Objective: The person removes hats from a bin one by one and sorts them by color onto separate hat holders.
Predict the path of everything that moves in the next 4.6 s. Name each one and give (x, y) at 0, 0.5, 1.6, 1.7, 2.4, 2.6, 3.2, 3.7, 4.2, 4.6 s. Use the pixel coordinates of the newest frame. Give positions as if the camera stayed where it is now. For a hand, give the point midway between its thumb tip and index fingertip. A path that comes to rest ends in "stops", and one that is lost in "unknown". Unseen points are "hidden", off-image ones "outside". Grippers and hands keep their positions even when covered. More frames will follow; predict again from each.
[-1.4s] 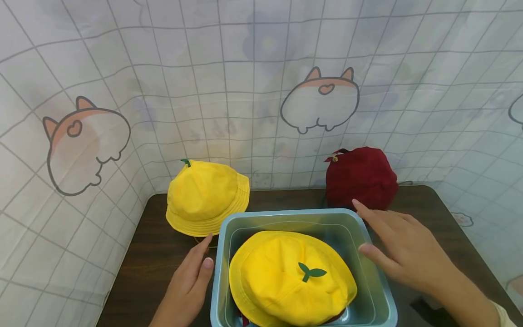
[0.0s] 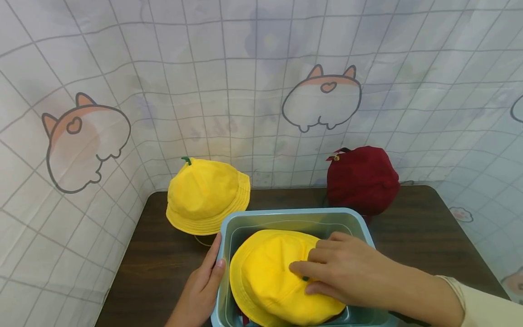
yellow bucket hat with green sprout: (288, 276) (286, 277) (290, 275) (290, 274) (290, 267) (286, 262) (260, 225) (226, 193) (194, 158) (182, 153)
right hand: (296, 277) (295, 273) (295, 256) (295, 253) (295, 231) (292, 224) (272, 188) (229, 148) (191, 111) (181, 112)

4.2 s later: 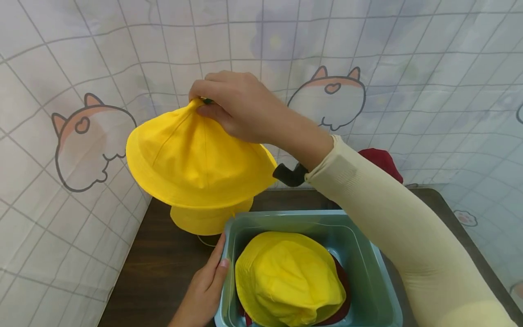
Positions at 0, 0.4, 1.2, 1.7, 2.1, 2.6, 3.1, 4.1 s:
yellow bucket hat with green sprout: (200, 157) (188, 153) (195, 182) (203, 190) (206, 194) stops
right hand: (198, 111) (187, 112) (190, 148) (195, 156) (197, 161) (197, 163) (193, 160) (202, 142)

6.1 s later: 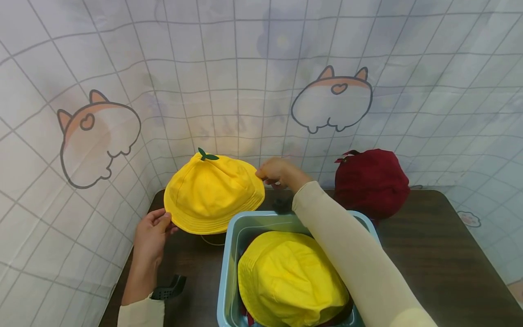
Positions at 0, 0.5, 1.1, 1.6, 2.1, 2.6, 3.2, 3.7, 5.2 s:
left hand: (173, 208) (175, 210) (178, 210) (175, 207) (173, 192) (174, 196) (175, 197) (162, 194) (229, 233)
right hand: (256, 176) (257, 179) (257, 183) (258, 189) (259, 197) (262, 198) (260, 196) (263, 172) (296, 281)

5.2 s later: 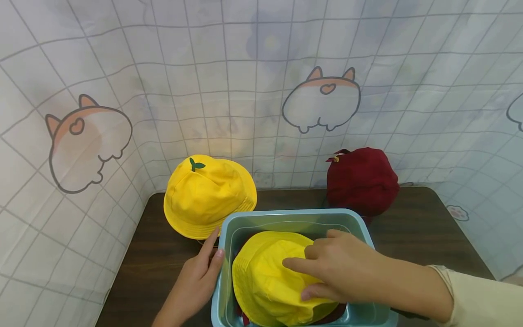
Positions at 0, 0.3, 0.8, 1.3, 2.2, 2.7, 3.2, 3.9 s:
plain yellow bucket hat: (284, 279) (284, 279) (284, 279) (284, 278) (286, 278) (291, 276) (292, 267) (245, 214)
left hand: (223, 233) (225, 234) (225, 235) (227, 235) (226, 235) (227, 235) (226, 236) (226, 254)
right hand: (290, 277) (296, 290) (300, 300) (299, 295) (305, 286) (308, 259) (306, 231) (259, 156)

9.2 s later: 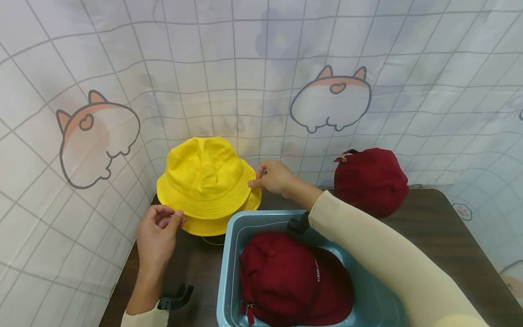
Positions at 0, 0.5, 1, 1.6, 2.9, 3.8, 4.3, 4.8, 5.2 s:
plain yellow bucket hat: (206, 178) (208, 186) (209, 192) stops
left hand: (182, 209) (187, 215) (189, 220) (187, 219) (178, 190) (163, 183) (205, 219) (231, 234) (234, 236)
right hand: (254, 182) (255, 189) (255, 199) (255, 200) (254, 204) (259, 190) (256, 206) (257, 244) (265, 255)

